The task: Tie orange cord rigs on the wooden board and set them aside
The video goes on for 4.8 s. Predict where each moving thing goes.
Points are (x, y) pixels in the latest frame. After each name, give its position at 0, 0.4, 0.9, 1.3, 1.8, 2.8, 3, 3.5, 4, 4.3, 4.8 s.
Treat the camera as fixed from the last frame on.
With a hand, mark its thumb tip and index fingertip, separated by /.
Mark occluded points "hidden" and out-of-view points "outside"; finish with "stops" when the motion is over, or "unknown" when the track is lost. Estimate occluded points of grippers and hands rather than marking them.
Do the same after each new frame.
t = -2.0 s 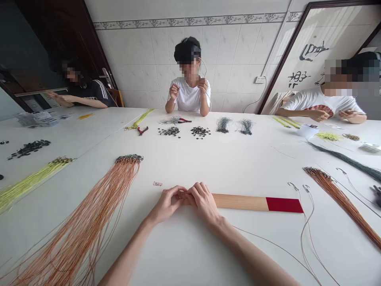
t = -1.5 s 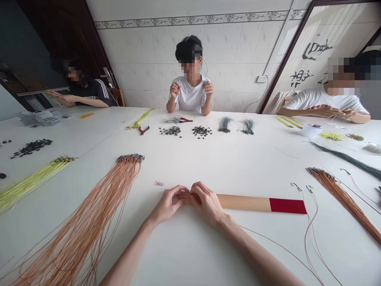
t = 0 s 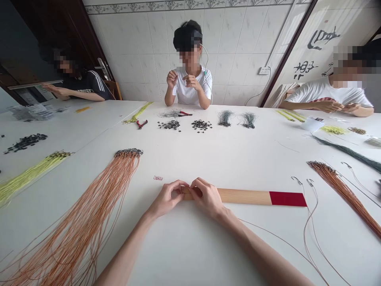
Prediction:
left hand: (184, 194)/(191, 188) (183, 194)/(190, 188) (184, 194)/(191, 189) (184, 194)/(190, 189) (184, 194)/(191, 189) (184, 194)/(191, 189) (184, 194)/(191, 189) (184, 195)/(190, 189) (176, 199)/(189, 186) (174, 198)/(186, 186) (173, 198)/(186, 189)

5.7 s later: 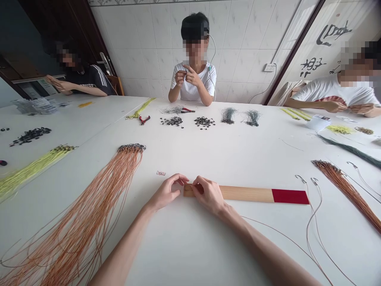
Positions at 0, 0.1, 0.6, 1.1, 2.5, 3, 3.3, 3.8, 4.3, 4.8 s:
orange cord rig with hook: (257, 222) (257, 221) (256, 221) (257, 223) (100, 209) hidden hidden hidden hidden hidden
orange cord rig with hook: (317, 228) (317, 228) (317, 228) (317, 228) (317, 228) (317, 228) (317, 228) (317, 228) (319, 233) (272, 205)
left hand: (178, 192)/(189, 183) (178, 192)/(189, 183) (182, 196)/(191, 182) (186, 185)/(190, 184) (123, 156)/(121, 148) unknown

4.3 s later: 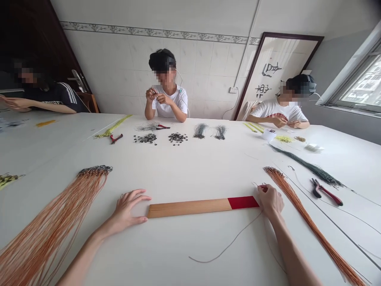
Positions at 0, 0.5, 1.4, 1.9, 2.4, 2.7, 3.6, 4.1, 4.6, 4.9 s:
orange cord rig with hook: (267, 237) (219, 218) (201, 213) (201, 214) (202, 215) stops
left hand: (146, 216)/(150, 201) (150, 219)/(155, 206) (156, 217)/(158, 206) (154, 217)/(159, 208) (153, 212)/(159, 208) (154, 212)/(159, 207) (152, 213)/(159, 207) (152, 213)/(159, 208) (152, 214)/(158, 208) (152, 224)/(159, 206)
right hand: (260, 186)/(261, 189) (180, 194)/(178, 198) (163, 206)/(161, 211) (164, 205)/(163, 211) stops

